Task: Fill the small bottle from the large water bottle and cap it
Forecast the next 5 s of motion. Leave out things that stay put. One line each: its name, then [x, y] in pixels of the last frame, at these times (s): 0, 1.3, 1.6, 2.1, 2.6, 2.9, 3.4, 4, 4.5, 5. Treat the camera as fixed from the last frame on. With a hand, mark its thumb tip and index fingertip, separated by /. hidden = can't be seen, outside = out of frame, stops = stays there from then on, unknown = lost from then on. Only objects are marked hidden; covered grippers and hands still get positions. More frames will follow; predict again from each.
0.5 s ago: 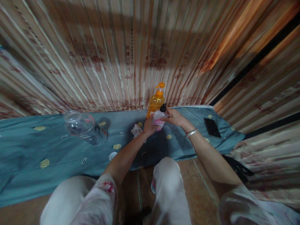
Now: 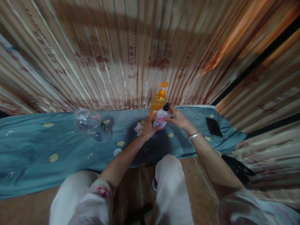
small pink-labeled bottle with black cap: [161, 117] [121, 137] stops
large clear water bottle: [93, 126] [96, 124] [98, 124] [104, 127] [104, 126] [106, 127] [101, 126] [108, 126] [115, 132] [111, 134]
white bottle cap: [117, 153] [115, 135] [101, 113] [93, 120] [95, 119] [95, 119] [101, 115] [107, 114] [130, 126] [111, 112]
crumpled white tissue: [140, 128] [140, 128] [140, 128] [140, 128] [140, 128] [140, 128] [140, 128] [128, 125] [111, 119] [104, 124]
left hand: [160, 128]/[155, 117] [104, 133]/[76, 121] [107, 130]/[84, 118] [111, 133]/[93, 120] [111, 133]/[94, 119] [112, 133]/[95, 120] [109, 133]/[89, 120] [116, 133]/[102, 124] [118, 139]/[110, 125] [114, 136]/[106, 130]
right hand: [164, 119]/[166, 106] [110, 141]/[112, 134] [99, 118]/[99, 112] [94, 122]/[92, 120] [93, 125]/[96, 118] [93, 126]/[99, 119] [127, 124]/[131, 118] [127, 122]/[129, 114] [113, 118]/[108, 117] [102, 140]/[91, 136]

